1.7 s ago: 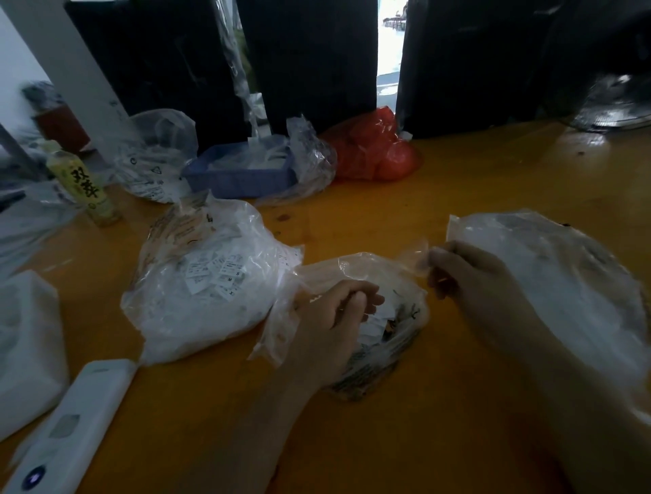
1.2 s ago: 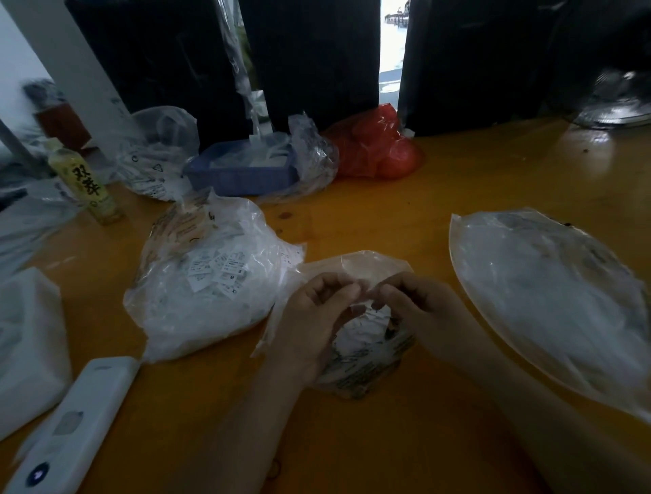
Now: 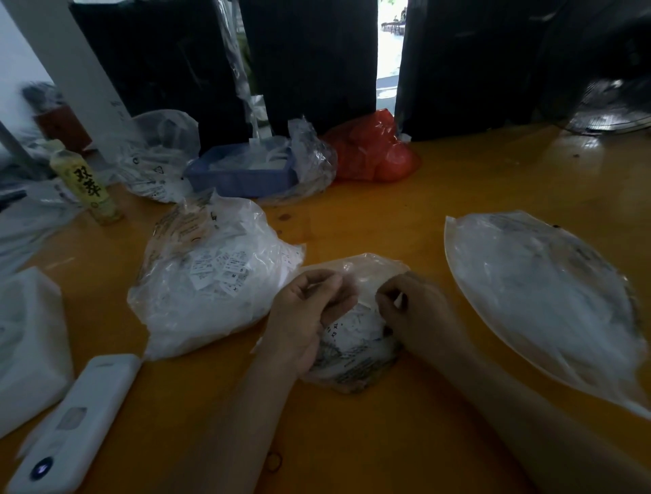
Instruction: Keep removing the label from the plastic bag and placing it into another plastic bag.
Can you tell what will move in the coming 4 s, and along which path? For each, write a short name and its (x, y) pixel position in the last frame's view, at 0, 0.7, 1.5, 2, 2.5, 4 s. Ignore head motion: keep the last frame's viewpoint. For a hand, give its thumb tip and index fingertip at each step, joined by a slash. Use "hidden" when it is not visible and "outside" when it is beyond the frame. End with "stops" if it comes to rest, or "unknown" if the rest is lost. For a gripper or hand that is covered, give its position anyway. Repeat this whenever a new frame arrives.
small clear pouch: (354, 285) (357, 289) (362, 298) (363, 290) (363, 288) (365, 295)
white printed label: hidden (388, 278) (378, 282) (384, 290) (396, 268) (366, 296)
left hand: (337, 278)/(340, 274) (357, 296)/(351, 277) (367, 302)/(353, 281) (351, 290)/(351, 283) (349, 280)/(357, 282) (361, 286)/(359, 277)
right hand: (379, 296)/(376, 298) (394, 286)/(392, 282) (372, 300)/(373, 300) (380, 286)/(376, 281) (391, 279)/(400, 250) (375, 290)/(374, 278)

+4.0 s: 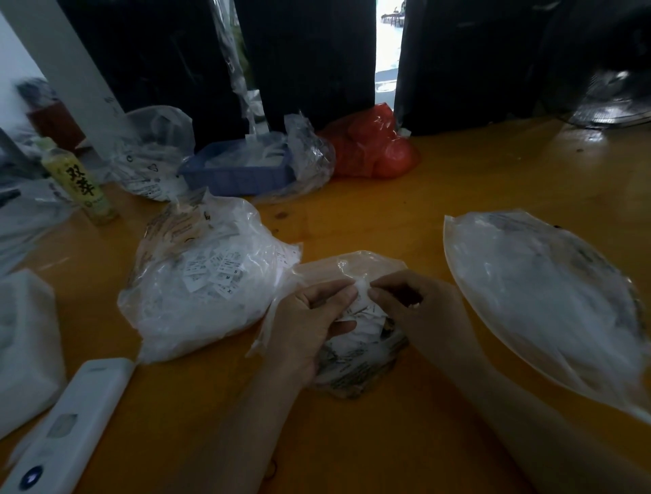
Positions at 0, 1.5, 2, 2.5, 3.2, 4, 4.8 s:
small clear pouch: hidden hidden hidden (395, 268) (361, 285) (358, 295) (355, 287)
left hand: (358, 288)/(356, 279) (223, 261)/(225, 232) (268, 265)/(282, 247) (356, 285)/(368, 277) (372, 300)/(371, 293) (352, 289)/(358, 284) (338, 283)/(341, 276)
right hand: (372, 292)/(371, 280) (509, 286)/(497, 283) (518, 281)/(508, 278) (416, 267)/(407, 263) (381, 286)/(376, 281) (365, 292)/(370, 301) (368, 308)/(363, 310)

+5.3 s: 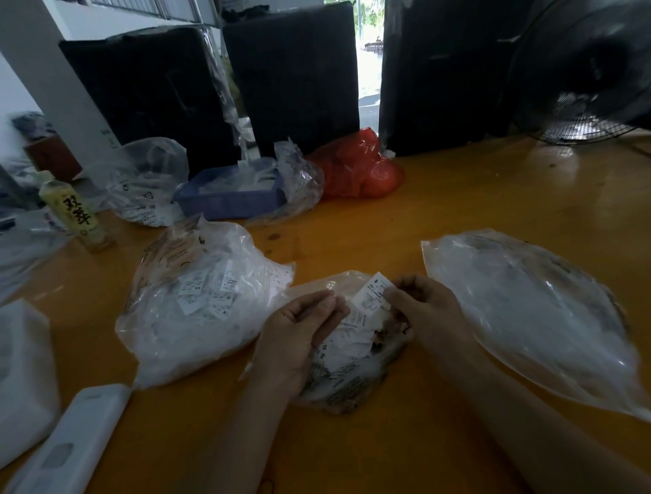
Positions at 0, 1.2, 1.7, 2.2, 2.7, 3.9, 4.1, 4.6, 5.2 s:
small clear pouch: (346, 304) (357, 316) (358, 313) (356, 311) (357, 314) (355, 311) (354, 308) (205, 261) hidden
white printed label: (372, 293) (369, 313) (370, 313) (368, 311) (369, 314) (356, 313) (355, 309) (205, 261) hidden
left hand: (333, 302)/(335, 295) (350, 311)/(348, 300) (346, 306)/(346, 299) (344, 305)/(343, 296) (347, 305)/(345, 300) (348, 303)/(347, 292) (343, 304)/(342, 285) (198, 264)/(190, 243) (217, 276)/(213, 250)
right hand: (386, 288)/(385, 291) (364, 314)/(362, 289) (369, 304)/(367, 293) (366, 303)/(368, 284) (367, 307)/(365, 296) (364, 308)/(357, 298) (372, 298)/(367, 290) (379, 291)/(378, 286) (362, 317)/(356, 306)

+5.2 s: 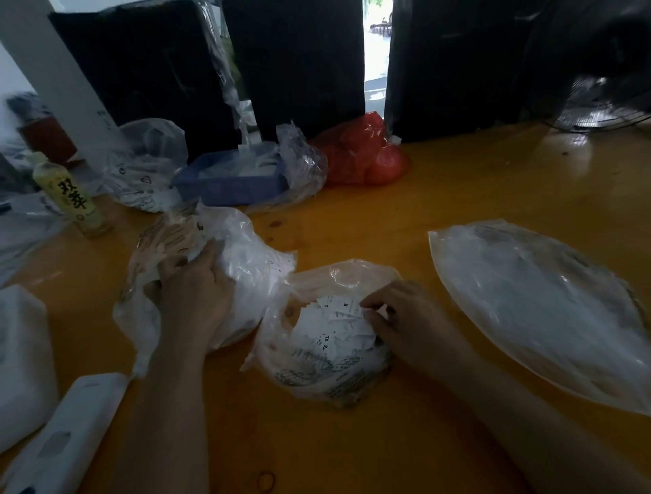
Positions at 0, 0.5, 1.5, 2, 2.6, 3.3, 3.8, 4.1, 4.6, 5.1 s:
large clear bag of empty pouches: (540, 307) (540, 307) (526, 278) (488, 284) (492, 281) stops
small clear pouch: hidden hidden hidden (468, 288) (431, 271) (376, 247) (348, 272) (340, 276) (336, 278) (340, 283)
left hand: (216, 264)/(213, 237) (298, 278)/(318, 277) (443, 334)/(472, 294) (422, 309)/(406, 291) (433, 282)/(429, 269) (380, 247)/(376, 258) (346, 276)/(338, 272) (337, 274)/(335, 266) (321, 280)/(325, 271) (320, 280)/(326, 276)
right hand: (366, 309)/(360, 298) (368, 311)/(365, 306) (470, 291)/(482, 295) (468, 306)/(460, 265) (478, 267)/(475, 278) (411, 238)/(407, 255) (408, 243)/(410, 259) (498, 269)/(495, 284) (355, 301)/(351, 289) (363, 287)/(360, 282)

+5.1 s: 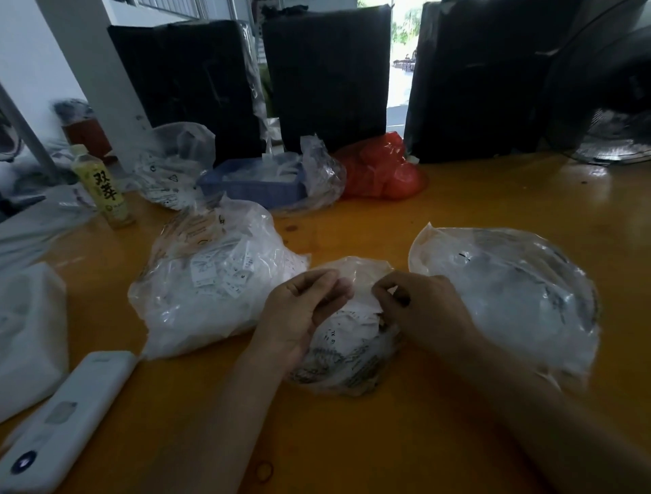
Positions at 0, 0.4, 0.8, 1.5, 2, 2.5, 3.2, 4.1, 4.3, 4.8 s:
small clear pouch: (353, 280) (361, 296) (364, 295) (370, 301) (374, 300) (365, 292) (368, 291) (365, 293) (365, 295) (367, 279)
white printed label: hidden (380, 290) (390, 302) (390, 309) (389, 314) (375, 304) (392, 272) (377, 284) (368, 294) (368, 279)
left hand: (334, 275)/(339, 273) (358, 292)/(358, 289) (355, 294)/(354, 289) (379, 312)/(373, 305) (368, 302)/(368, 300) (354, 290)/(356, 281) (355, 291)/(359, 283) (357, 286)/(356, 279) (358, 286)/(356, 277) (352, 280)/(358, 258)
right hand: (375, 287)/(372, 283) (380, 282)/(369, 279) (377, 278)/(389, 292) (368, 294)/(369, 298) (376, 281)/(383, 297) (372, 275)/(369, 286) (392, 270)/(394, 267) (377, 282)/(386, 255) (379, 282)/(380, 276) (391, 270)/(391, 260)

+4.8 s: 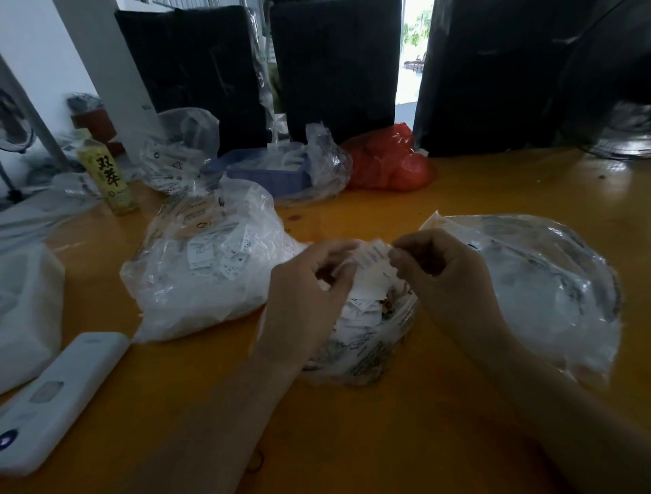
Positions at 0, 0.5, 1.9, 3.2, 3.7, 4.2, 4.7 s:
small clear pouch: hidden hidden (374, 276) (355, 265) (353, 266) (364, 276) (366, 284)
left hand: (354, 262)/(360, 238) (218, 245)/(222, 241) (361, 272)/(366, 267) (339, 262)/(343, 255) (338, 261)/(341, 255) (354, 266)/(354, 263) (365, 279)/(364, 269)
right hand: (396, 252)/(396, 242) (507, 273)/(499, 284) (387, 265)/(387, 272) (363, 297)/(352, 279) (386, 267)/(386, 259) (375, 266)/(380, 277) (371, 279)/(370, 273)

